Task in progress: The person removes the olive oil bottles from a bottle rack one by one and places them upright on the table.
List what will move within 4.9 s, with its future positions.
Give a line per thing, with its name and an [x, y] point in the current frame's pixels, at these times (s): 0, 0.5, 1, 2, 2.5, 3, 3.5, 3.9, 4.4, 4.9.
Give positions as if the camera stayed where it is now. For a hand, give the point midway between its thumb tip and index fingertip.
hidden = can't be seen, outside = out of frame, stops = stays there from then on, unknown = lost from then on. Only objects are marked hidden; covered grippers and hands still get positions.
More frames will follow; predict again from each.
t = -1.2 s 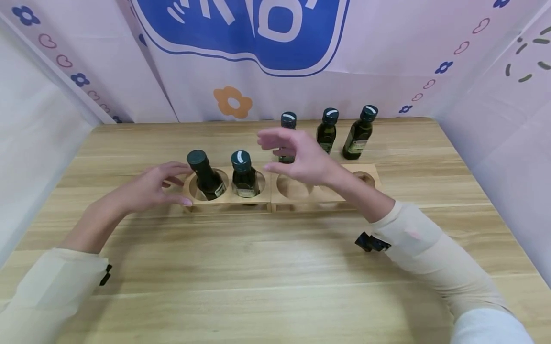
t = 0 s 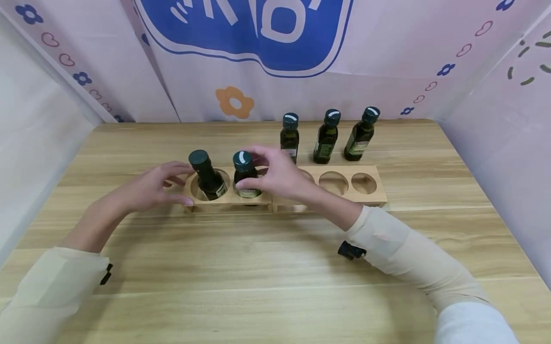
dark green olive oil bottle with white-marked cap: [246, 176] [246, 175] [247, 176] [248, 173] [249, 171] [251, 164] [253, 151] [253, 142] [252, 135] [250, 132]
right hand: [229, 170] [230, 176] [230, 175] [230, 170] [233, 167] [236, 154] [239, 139] [238, 130] [238, 120] [233, 119]

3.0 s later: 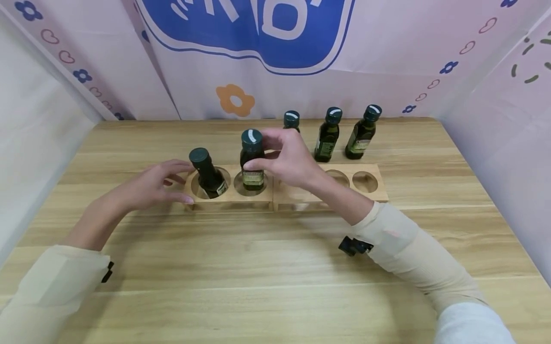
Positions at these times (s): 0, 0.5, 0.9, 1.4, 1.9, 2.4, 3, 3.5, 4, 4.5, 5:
dark green olive oil bottle with white-marked cap: [252, 162] [254, 149] [254, 140] [253, 133] [251, 131] [248, 134] [250, 139] stops
right hand: [237, 153] [239, 138] [239, 128] [239, 118] [234, 117] [231, 121] [234, 128] [233, 128] [233, 128] [247, 129] [316, 156]

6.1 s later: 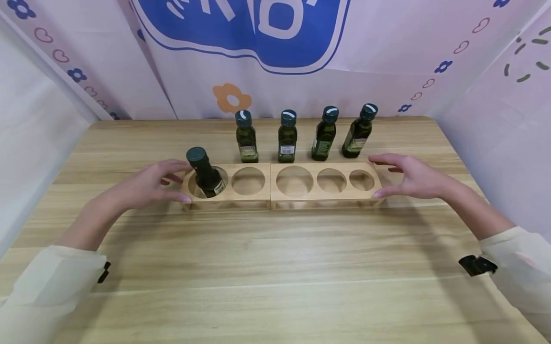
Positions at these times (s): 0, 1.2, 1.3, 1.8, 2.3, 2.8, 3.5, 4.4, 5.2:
left hand: [186, 182] [187, 183] [187, 183] [186, 181] [192, 169] [201, 168] stops

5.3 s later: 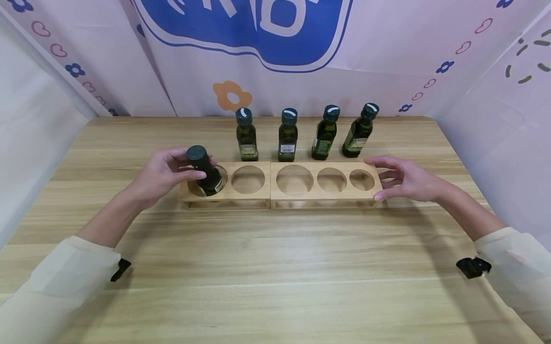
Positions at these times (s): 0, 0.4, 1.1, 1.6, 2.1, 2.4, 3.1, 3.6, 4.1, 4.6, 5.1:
dark green olive oil bottle with plain cap: [207, 172] [206, 172] [203, 169] [200, 159] [199, 148] [200, 142] [206, 130] [205, 130] [208, 134] [208, 137] [210, 139]
left hand: [204, 165] [204, 165] [200, 160] [196, 147] [193, 135] [194, 129] [200, 119] [201, 117] [203, 123] [203, 126] [204, 129]

